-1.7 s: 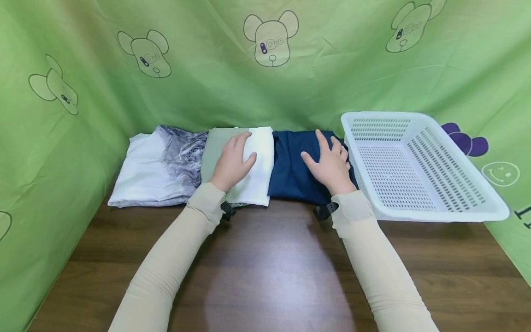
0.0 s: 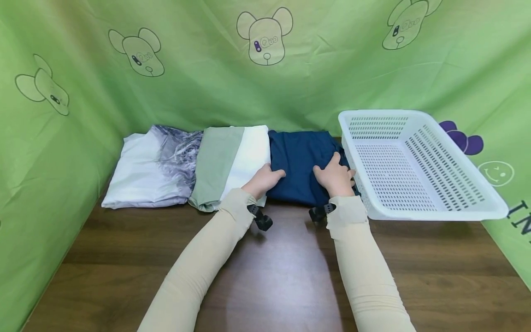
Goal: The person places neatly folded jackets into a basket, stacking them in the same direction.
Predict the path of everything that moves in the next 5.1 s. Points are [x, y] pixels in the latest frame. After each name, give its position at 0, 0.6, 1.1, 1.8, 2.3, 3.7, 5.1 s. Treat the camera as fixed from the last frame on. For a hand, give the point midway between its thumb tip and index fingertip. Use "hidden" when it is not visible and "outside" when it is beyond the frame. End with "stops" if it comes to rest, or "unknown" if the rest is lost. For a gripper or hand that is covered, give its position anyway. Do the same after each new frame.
folded navy blue jacket: [304, 167] [305, 168] [304, 170] [304, 175] [306, 172] [368, 140] [415, 161]
left hand: [291, 168] [291, 165] [293, 157] [298, 162] [298, 158] [345, 127] [395, 155]
right hand: [342, 158] [345, 157] [344, 157] [336, 164] [337, 160] [407, 122] [452, 138]

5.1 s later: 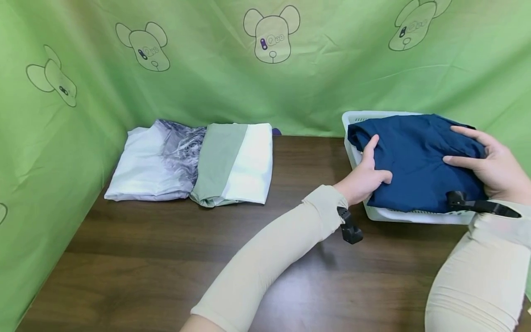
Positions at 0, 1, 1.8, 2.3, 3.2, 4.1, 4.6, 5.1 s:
folded navy blue jacket: [419, 162] [408, 174] stops
folded green and white jacket: [235, 163] [235, 163] [235, 163] [235, 163] [235, 163] [235, 163] [240, 165] [247, 170]
left hand: [398, 155] [399, 179] [332, 164] [291, 152] [238, 145] [219, 152] [227, 157] [234, 161]
right hand: [458, 140] [438, 147] [397, 146] [354, 148] [301, 159] [287, 158] [287, 157] [289, 161]

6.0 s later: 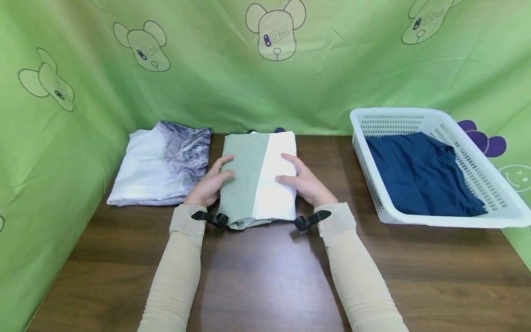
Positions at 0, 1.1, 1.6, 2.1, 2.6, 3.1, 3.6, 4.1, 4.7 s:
folded green and white jacket: [259, 178] [261, 182] [262, 181] [263, 181] [265, 178] [272, 175] [284, 168] [306, 162] [348, 153]
left hand: [248, 164] [259, 167] [260, 169] [260, 168] [261, 164] [266, 159] [275, 151] [296, 141] [334, 135]
right hand: [293, 166] [292, 173] [292, 173] [293, 171] [296, 167] [303, 162] [318, 151] [341, 140] [389, 129]

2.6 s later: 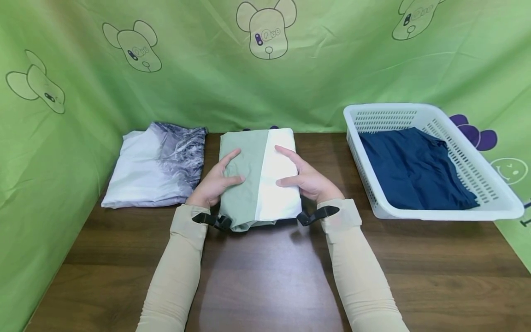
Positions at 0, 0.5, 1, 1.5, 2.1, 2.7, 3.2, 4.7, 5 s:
folded green and white jacket: [260, 177] [266, 173] [277, 167] [299, 159] [339, 149] [376, 150] [409, 145] [434, 150] [425, 157]
left hand: [256, 163] [260, 158] [269, 149] [289, 139] [327, 132] [361, 135] [388, 132] [409, 140] [403, 155]
right hand: [290, 165] [297, 160] [311, 148] [334, 138] [381, 126] [420, 127] [455, 120] [487, 126] [469, 133]

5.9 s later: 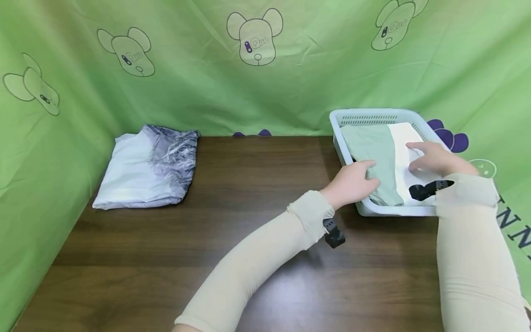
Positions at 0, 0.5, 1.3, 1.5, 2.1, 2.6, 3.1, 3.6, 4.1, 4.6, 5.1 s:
folded white and gray patterned jacket: [149, 169] [149, 169] [149, 169] [149, 169] [149, 169] [149, 169] [149, 169] [149, 169] [149, 169] [151, 167] [161, 167]
left hand: [390, 169] [373, 172] [327, 167] [314, 165] [272, 160] [236, 149] [188, 142] [154, 152] [140, 168] [132, 180] [138, 180]
right hand: [423, 156] [411, 159] [396, 140] [392, 135] [335, 146] [298, 157] [268, 166] [243, 170] [224, 174] [207, 175] [214, 176]

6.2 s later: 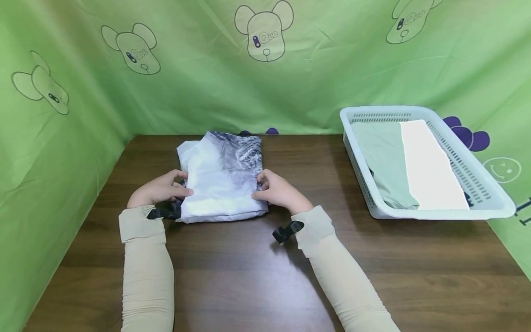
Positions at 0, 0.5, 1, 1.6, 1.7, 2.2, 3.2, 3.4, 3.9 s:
folded white and gray patterned jacket: [222, 179] [224, 180] [224, 179] [236, 183] [237, 183] [239, 182] [244, 178] [246, 174] [255, 170]
left hand: [203, 184] [201, 168] [215, 163] [230, 167] [231, 168] [237, 173] [239, 166] [241, 164] [249, 160]
right hand: [269, 189] [279, 175] [278, 169] [275, 167] [275, 168] [274, 170] [279, 165] [282, 162] [291, 156]

